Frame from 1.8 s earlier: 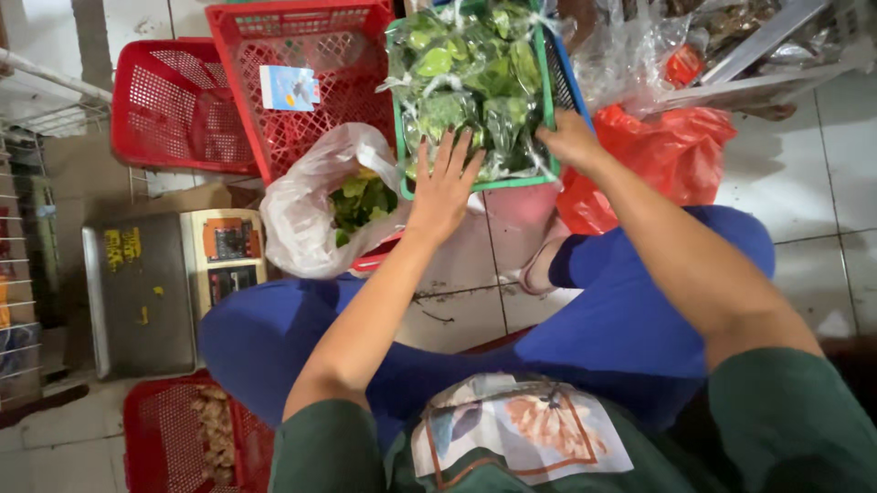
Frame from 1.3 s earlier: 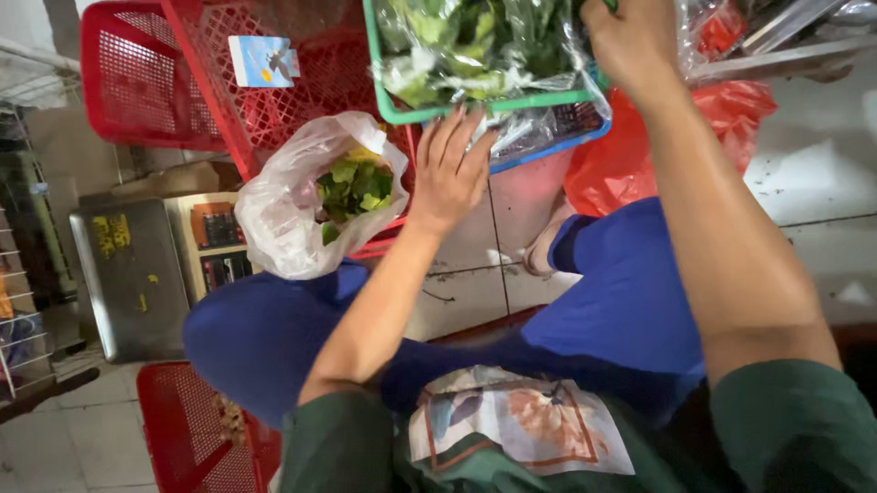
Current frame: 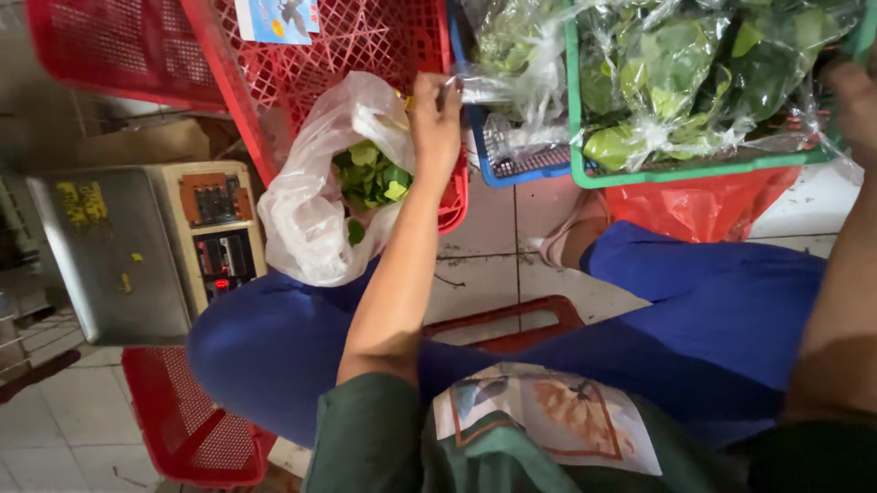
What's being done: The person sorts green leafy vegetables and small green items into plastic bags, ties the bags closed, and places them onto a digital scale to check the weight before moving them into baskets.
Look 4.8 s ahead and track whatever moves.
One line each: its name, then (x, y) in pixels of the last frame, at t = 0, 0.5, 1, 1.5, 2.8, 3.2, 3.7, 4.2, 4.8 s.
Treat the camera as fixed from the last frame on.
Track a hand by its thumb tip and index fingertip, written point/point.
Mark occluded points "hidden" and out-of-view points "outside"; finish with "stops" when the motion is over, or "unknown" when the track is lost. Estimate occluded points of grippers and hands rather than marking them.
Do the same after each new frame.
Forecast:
green basket of bagged leaves: (713, 79) (596, 63) (606, 74) stops
white plastic bag of loose leaves: (343, 178) (343, 178) (343, 178) (343, 178) (352, 165) (356, 194) (348, 119) (304, 150) (249, 190)
large red rectangular basket: (336, 68) (336, 68) (336, 68) (336, 68) (336, 68) (336, 68) (336, 68) (336, 68) (332, 170)
folded pack of clear plastic bags: (486, 90) (489, 143) (507, 210) (494, 248) hidden hidden hidden hidden hidden
small clear plastic bag: hidden hidden hidden (488, 151) (245, 108) (233, 136) (212, 143) (349, 136) (373, 156)
left hand: (458, 87)/(454, 82) (453, 103)/(451, 102) (520, 131)/(512, 116) (483, 186)/(475, 175) (222, 138)/(223, 151) (205, 142)/(213, 155) (200, 144)/(196, 126) (320, 107)/(312, 100) (329, 137)/(306, 130)
right hand: (818, 75)/(811, 59) (701, 78)/(699, 60) (537, 138)/(536, 113) (527, 137)/(526, 135) (406, 99)/(387, 15) (391, 173)/(385, 155) (417, 65)/(414, 25) unknown

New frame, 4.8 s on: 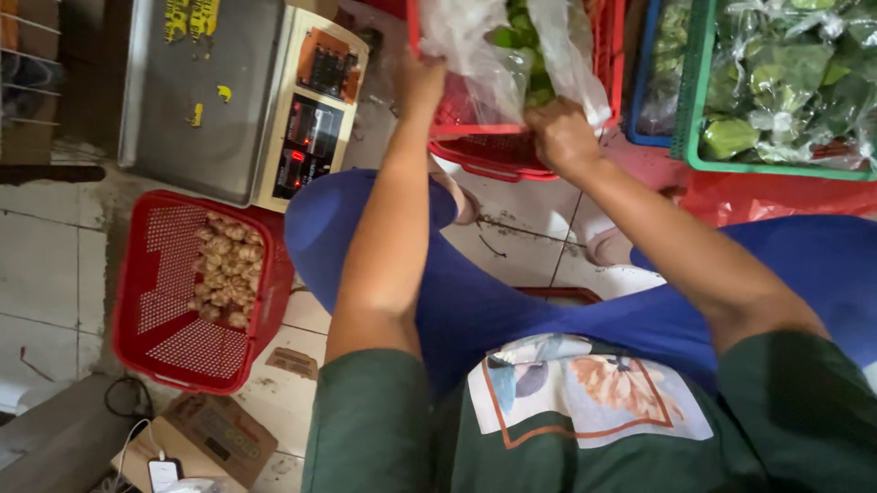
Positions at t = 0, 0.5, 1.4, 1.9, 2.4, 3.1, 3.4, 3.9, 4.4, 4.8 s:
white plastic bag of loose leaves: (514, 48) (514, 48) (514, 48) (514, 48) (556, 64) (544, 63) stops
large red rectangular basket: (518, 55) outside outside outside (557, 17) stops
folded pack of clear plastic bags: hidden (522, 80) (490, 105) (561, 176) (612, 109) (549, 118) (518, 123) stops
small clear plastic bag: (473, 89) (440, 68) (365, 20) (456, 85) (490, 56) (527, 52) (498, 43) (541, 50) (564, 73) (575, 82)
right hand: (541, 131)/(536, 127) (592, 56)/(586, 31) (490, 128)/(494, 112) (566, 182)/(562, 170) (626, 94)/(625, 89) (549, 34)/(538, 48) (550, 89)/(557, 80) (555, 69)/(564, 36) (585, 65)/(589, 66) (586, 58)/(583, 78)

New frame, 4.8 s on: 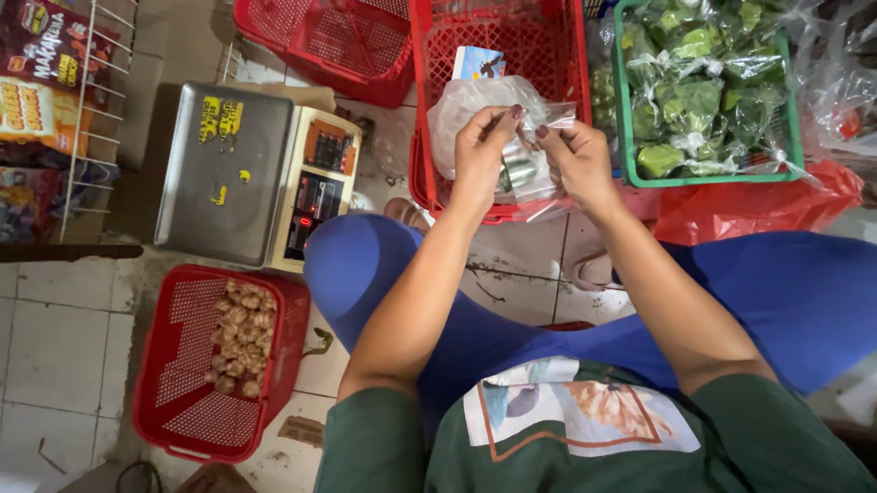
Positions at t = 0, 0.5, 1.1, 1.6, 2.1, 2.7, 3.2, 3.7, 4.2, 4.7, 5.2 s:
green basket of bagged leaves: (707, 89) (707, 89) (707, 89) (707, 89) (707, 89) (707, 89) (707, 89) (700, 82) (654, 38) (501, 39) (499, 25)
small clear plastic bag: (537, 151) (519, 117) (527, 116) (510, 146) (506, 151) (530, 127) (531, 156) (538, 184) (537, 174) (531, 179) (536, 165)
clear bag of small pale green vegetables: (602, 93) (602, 93) (602, 93) (602, 93) (602, 93) (602, 93) (602, 93) (602, 93) (602, 93) (602, 93) (638, 91)
left hand: (516, 119)/(521, 119) (456, 98)/(461, 99) (511, 111)/(508, 105) (503, 115)/(512, 125) (514, 115)/(526, 120) (507, 106)/(522, 112) (520, 138)/(510, 141) (528, 160)/(521, 156) (526, 154)/(525, 145) (506, 147)/(503, 141) (521, 156)/(518, 152)
right hand: (543, 131)/(544, 147) (560, 155)/(561, 142) (531, 134)/(541, 100) (498, 124)/(502, 112) (512, 123)/(511, 118) (544, 97)/(544, 93) (555, 128)/(564, 104) (669, 168)/(644, 179) (695, 108)/(677, 114) (586, 46)/(588, 61) (631, 113)/(640, 86)

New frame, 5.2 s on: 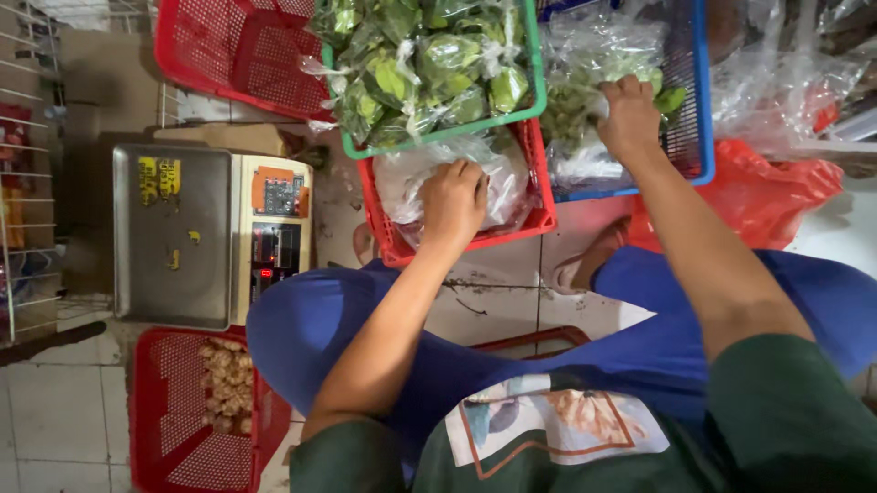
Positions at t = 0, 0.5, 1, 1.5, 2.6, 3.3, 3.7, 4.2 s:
small clear plastic bag: (500, 185) (502, 194) (494, 181) (489, 189) hidden (544, 206) (403, 165) (364, 175)
clear bag of small pale green vegetables: (596, 99) (602, 105) (649, 78) (611, 124) (586, 123) (591, 133) stops
left hand: (482, 181)/(478, 177) (489, 173)/(488, 163) (481, 149)/(470, 158) (581, 162)/(578, 129) (561, 106)/(556, 114) (506, 178)/(508, 170) (366, 171)/(361, 164) (338, 163)/(337, 172)
right hand: (594, 116)/(600, 88) (642, 66)/(635, 57) (717, 8)/outside (621, 111)/(615, 103) (639, 143)/(638, 140) (670, 133)/(675, 124) (553, 35)/(557, 33) (463, 203)/(456, 194)

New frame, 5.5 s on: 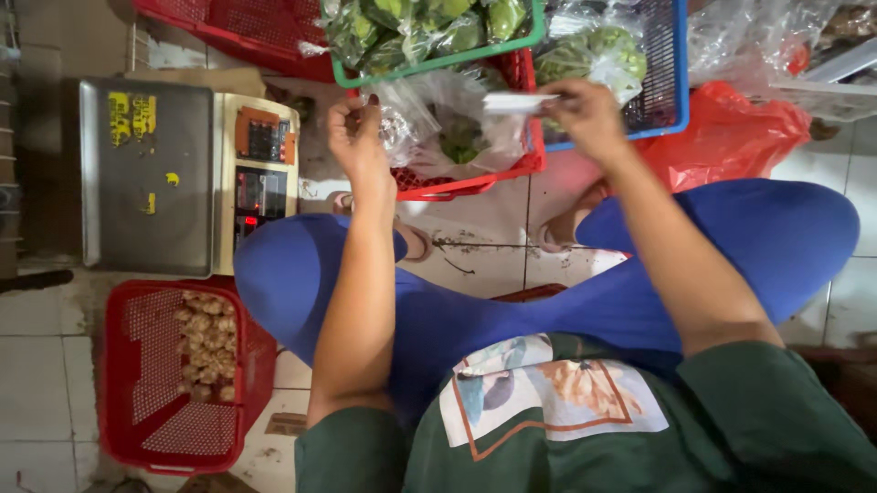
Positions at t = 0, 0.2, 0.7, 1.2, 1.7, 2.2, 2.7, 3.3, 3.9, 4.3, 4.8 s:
folded pack of clear plastic bags: (518, 104) (655, 39) hidden hidden hidden hidden hidden hidden hidden hidden hidden
small clear plastic bag: (404, 120) (401, 130) (429, 136) (446, 128) (420, 103) (417, 105) (416, 100) (415, 96) (445, 111) (444, 103) (450, 101)
left hand: (375, 108)/(363, 107) (375, 110)/(364, 109) (426, 131)/(420, 131) (434, 121)/(430, 125) (416, 118)/(406, 110) (396, 101)/(385, 96) (411, 113)/(396, 100) (409, 110)/(399, 104) (432, 86)/(439, 83) (435, 95)/(431, 86) (444, 101)/(436, 96)
right hand: (549, 108)/(544, 92) (680, 63)/(684, 43) (569, 121)/(565, 105) (459, 127)/(466, 119) (448, 104)/(446, 93) (447, 138)/(446, 124) (476, 146)/(464, 118) (486, 133)/(471, 110) (463, 106)/(454, 90) (465, 98)/(447, 78) (465, 106)/(454, 97)

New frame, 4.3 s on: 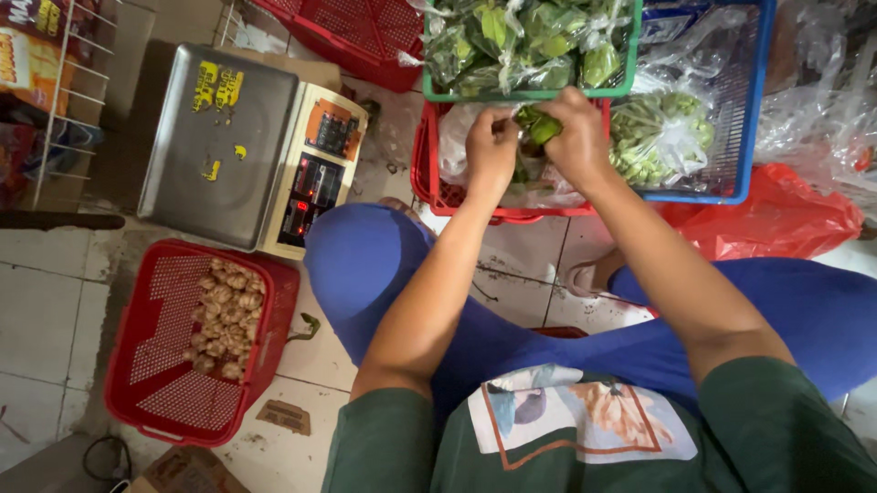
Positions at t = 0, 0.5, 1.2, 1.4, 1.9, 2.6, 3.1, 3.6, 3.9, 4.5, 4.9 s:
small clear plastic bag: (523, 130) (533, 130) (518, 132) (506, 130) (507, 125) (528, 133) (531, 141) (537, 143) (536, 144) (530, 144) (536, 141)
left hand: (515, 121)/(513, 112) (525, 129)/(518, 123) (510, 134)/(505, 123) (484, 120)/(474, 114) (485, 120)/(474, 117) (521, 126)/(517, 119) (530, 132)/(530, 120) (530, 143)/(523, 127) (536, 133)/(532, 129) (529, 117)/(525, 123) (548, 126)/(533, 131)
right hand: (547, 130)/(536, 108) (542, 137)/(534, 127) (526, 141)/(519, 130) (548, 142)/(532, 137) (518, 183)/(510, 166) (588, 122)/(574, 110) (543, 132)/(541, 120) (550, 140)/(545, 131) (545, 141)/(539, 132) (540, 167)/(543, 141) (548, 168)/(548, 157)

